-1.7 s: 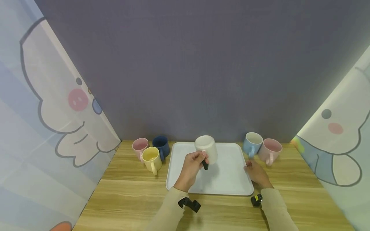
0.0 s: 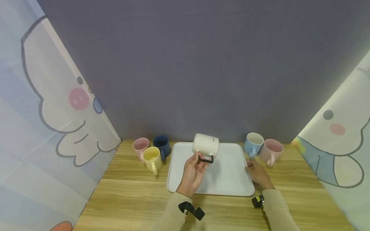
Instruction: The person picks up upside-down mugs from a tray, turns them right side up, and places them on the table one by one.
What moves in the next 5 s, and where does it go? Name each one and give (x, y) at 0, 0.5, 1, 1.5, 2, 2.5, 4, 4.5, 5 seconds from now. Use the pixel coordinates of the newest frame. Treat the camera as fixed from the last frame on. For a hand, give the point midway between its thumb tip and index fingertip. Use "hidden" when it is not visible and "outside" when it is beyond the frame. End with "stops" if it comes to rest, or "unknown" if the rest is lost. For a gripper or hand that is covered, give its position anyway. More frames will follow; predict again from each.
white mug with black handle: (206, 146) (207, 146) (210, 146) (210, 146) (213, 147) (214, 148) (250, 154) (260, 162) (263, 166)
left hand: (198, 155) (200, 156) (203, 157) (206, 159) (208, 161) (214, 167) (166, 179) stops
right hand: (250, 169) (248, 164) (221, 163) (219, 161) (222, 162) (224, 165) (252, 169) (263, 177) (267, 179)

